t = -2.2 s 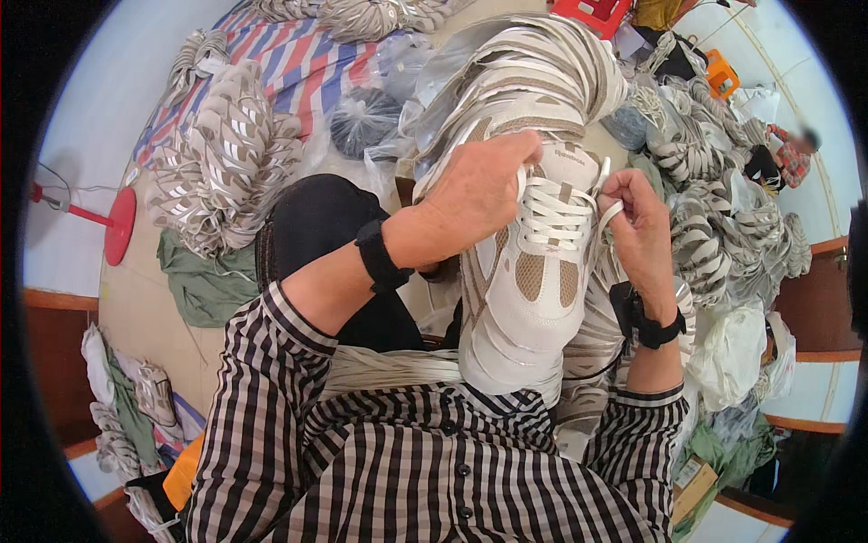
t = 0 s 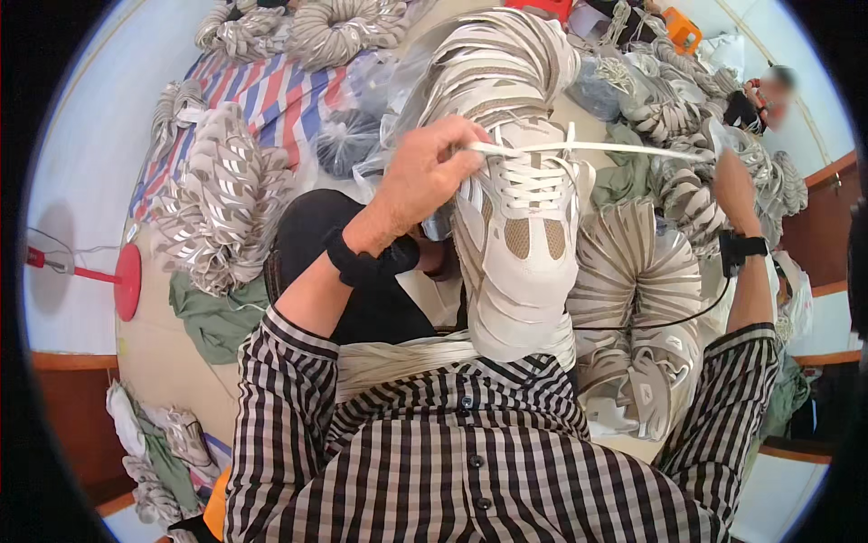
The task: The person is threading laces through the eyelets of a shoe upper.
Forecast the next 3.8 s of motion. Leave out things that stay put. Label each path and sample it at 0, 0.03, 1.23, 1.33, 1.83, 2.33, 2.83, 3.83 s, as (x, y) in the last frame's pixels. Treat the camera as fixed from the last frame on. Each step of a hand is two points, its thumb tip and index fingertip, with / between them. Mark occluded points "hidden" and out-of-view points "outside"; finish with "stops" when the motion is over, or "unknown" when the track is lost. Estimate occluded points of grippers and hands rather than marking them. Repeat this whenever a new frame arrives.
white shoelace: (537, 168) (537, 168) (526, 179) (525, 178) (530, 171) (529, 171) (529, 174) (529, 184)
left hand: (471, 158)/(472, 156) (479, 164)/(477, 161) (476, 180)/(488, 169) (474, 178)/(486, 166) (474, 165)/(485, 152) (475, 150)/(501, 140) (522, 134)/(535, 130) (546, 149)/(538, 150)
right hand: (714, 170)/(715, 160) (725, 180)/(728, 173) (551, 156)/(561, 151) (545, 154)/(554, 150) (588, 138)/(586, 135) (641, 117)/(634, 116) (575, 173)/(571, 158) (576, 151)/(563, 166)

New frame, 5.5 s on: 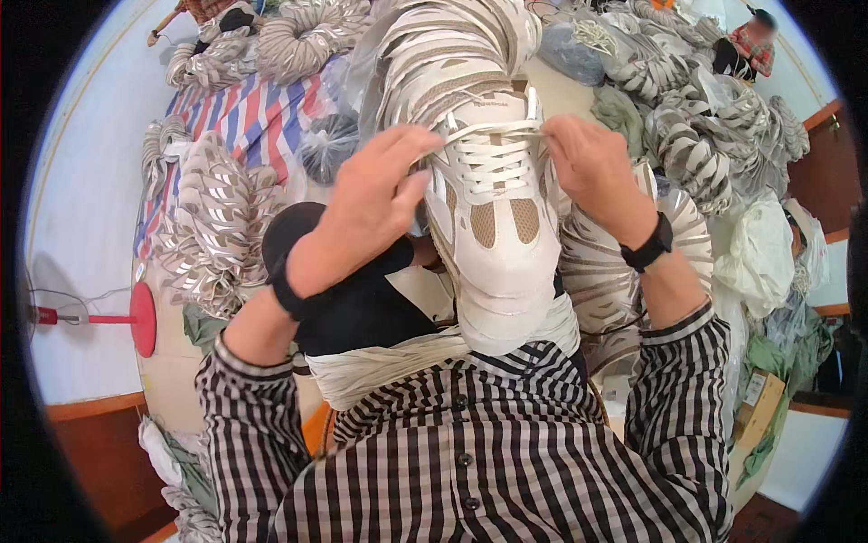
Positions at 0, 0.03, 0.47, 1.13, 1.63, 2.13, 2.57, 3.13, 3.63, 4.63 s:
left hand: (411, 177)/(431, 148) (430, 167)/(448, 139) (434, 149)/(444, 132) (356, 146)/(358, 151) (356, 141)/(358, 139) (336, 146)/(331, 152) (323, 161)/(319, 147) (214, 186)/(213, 184) (185, 240)/(187, 237) (434, 143)/(437, 134)
right hand: (549, 140)/(552, 136) (548, 136)/(552, 132) (542, 134)/(549, 135) (535, 142)/(541, 141) (522, 118)/(527, 115) (548, 101)/(546, 100) (587, 116)/(584, 106) (711, 151)/(711, 148) (738, 178)/(737, 171) (549, 120)/(548, 110)

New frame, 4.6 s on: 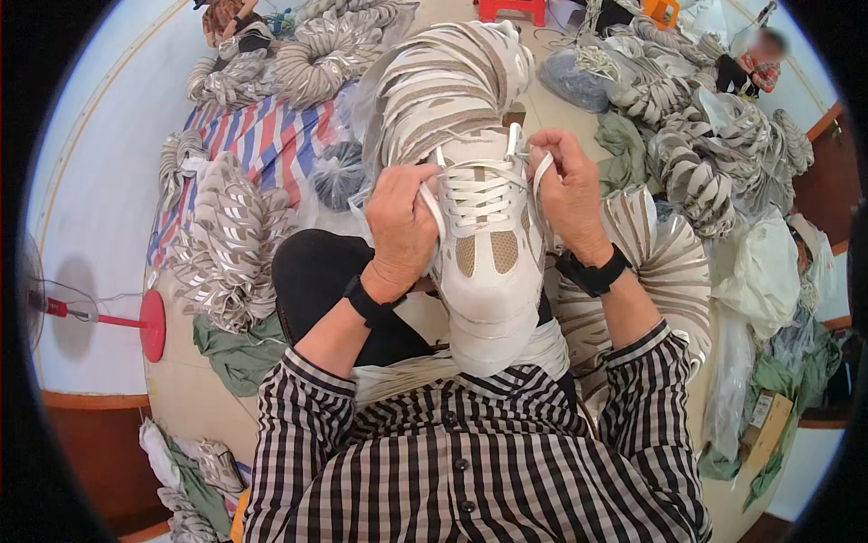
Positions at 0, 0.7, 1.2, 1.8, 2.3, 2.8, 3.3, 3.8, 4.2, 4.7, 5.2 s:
white shoelace: (480, 187) (480, 188) (485, 185) (489, 183) (477, 186) (489, 192) (489, 192) (487, 170) (497, 169) (502, 170) (488, 183)
left hand: (427, 178)/(430, 169) (415, 180)/(418, 164) (429, 163)/(431, 157) (445, 158)/(441, 151) (432, 165)/(427, 166) (431, 176)/(429, 168) (434, 181)/(436, 168) (411, 156)/(415, 158) (429, 164)/(422, 170) (441, 165)/(434, 162) (466, 134)/(479, 126)
right hand: (536, 152)/(535, 142) (534, 149)/(522, 134) (528, 144)/(527, 138) (535, 147)/(529, 134) (469, 146)/(468, 140) (471, 162)/(466, 153) (467, 161)/(467, 157) (644, 101)/(645, 97) (668, 122)/(673, 125) (693, 125)/(698, 127) (538, 155)/(522, 136)

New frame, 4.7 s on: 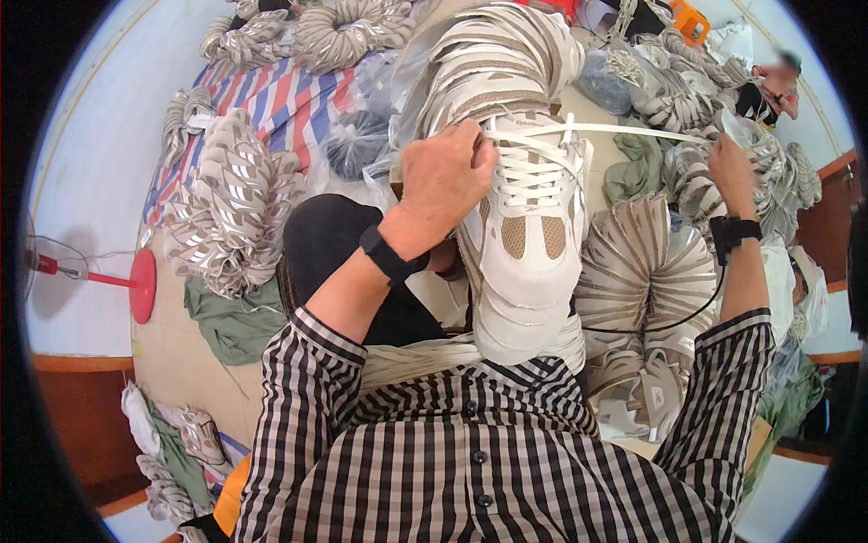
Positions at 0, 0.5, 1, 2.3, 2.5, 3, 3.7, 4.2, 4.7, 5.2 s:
white shoelace: (534, 157) (531, 168) (527, 168) (532, 180) (532, 178) (522, 156) (521, 160) (529, 164) (527, 182) (532, 170)
left hand: (483, 143)/(477, 139) (518, 115)/(530, 110) (544, 133)/(550, 135) (551, 135)/(550, 130) (531, 128)/(538, 123) (262, 146)/(263, 142) (287, 164)/(296, 147) (484, 129)/(491, 113) (476, 108)/(471, 97) (451, 124)/(467, 106)
right hand: (718, 143)/(721, 145) (581, 148)/(569, 127) (577, 147)/(574, 147) (591, 135)/(576, 146) (600, 130)/(577, 141) (593, 129)/(572, 140) (572, 152)/(571, 151) (531, 113)/(534, 110) (531, 144)/(529, 133) (548, 141)/(543, 134)

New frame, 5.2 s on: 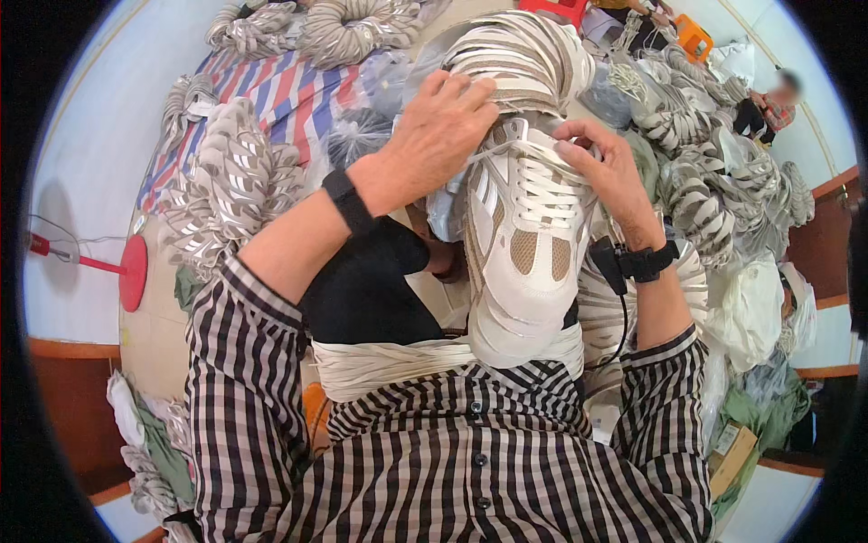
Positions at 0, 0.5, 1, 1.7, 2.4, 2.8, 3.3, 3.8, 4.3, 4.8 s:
left hand: (470, 128)/(488, 111) (481, 151)/(485, 139) (404, 103)/(421, 90) (308, 140)/(323, 128) (493, 121)/(492, 120) (497, 125)/(500, 125) (502, 127)/(505, 127) (489, 126)/(495, 130) (503, 128)/(500, 129) (469, 103)/(479, 108)
right hand: (563, 152)/(558, 145) (552, 146)/(549, 137) (556, 142)/(552, 138) (567, 114)/(549, 126) (540, 132)/(540, 123) (532, 148)/(533, 136) (536, 147)/(537, 140) (532, 144)/(533, 135) (529, 142)/(529, 135) (567, 146)/(568, 138)

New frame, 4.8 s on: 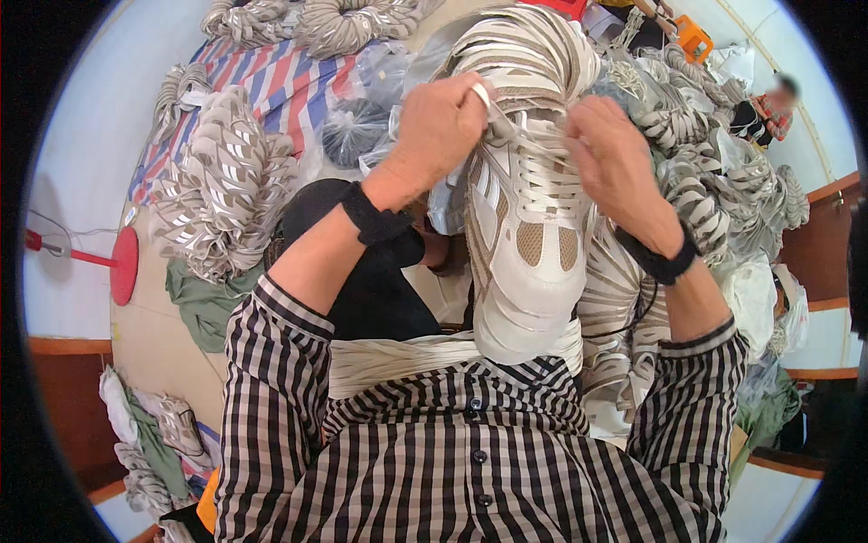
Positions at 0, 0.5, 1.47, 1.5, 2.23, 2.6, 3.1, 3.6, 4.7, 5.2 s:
left hand: (476, 95)/(486, 101) (510, 126)/(507, 120) (511, 125)/(496, 138) (510, 128)/(495, 141) (506, 123)/(518, 126) (509, 128)/(522, 131) (508, 122)/(517, 122) (506, 133)/(516, 123) (508, 97)/(517, 94) (570, 131)/(569, 136)
right hand: (574, 143)/(576, 135) (691, 164)/(694, 161) (722, 135)/(711, 138) (718, 130)/(709, 135) (715, 146)/(712, 149) (706, 143)/(699, 147) (679, 123)/(673, 125) (663, 116)/(656, 116) (624, 156)/(632, 137) (599, 173)/(599, 170)

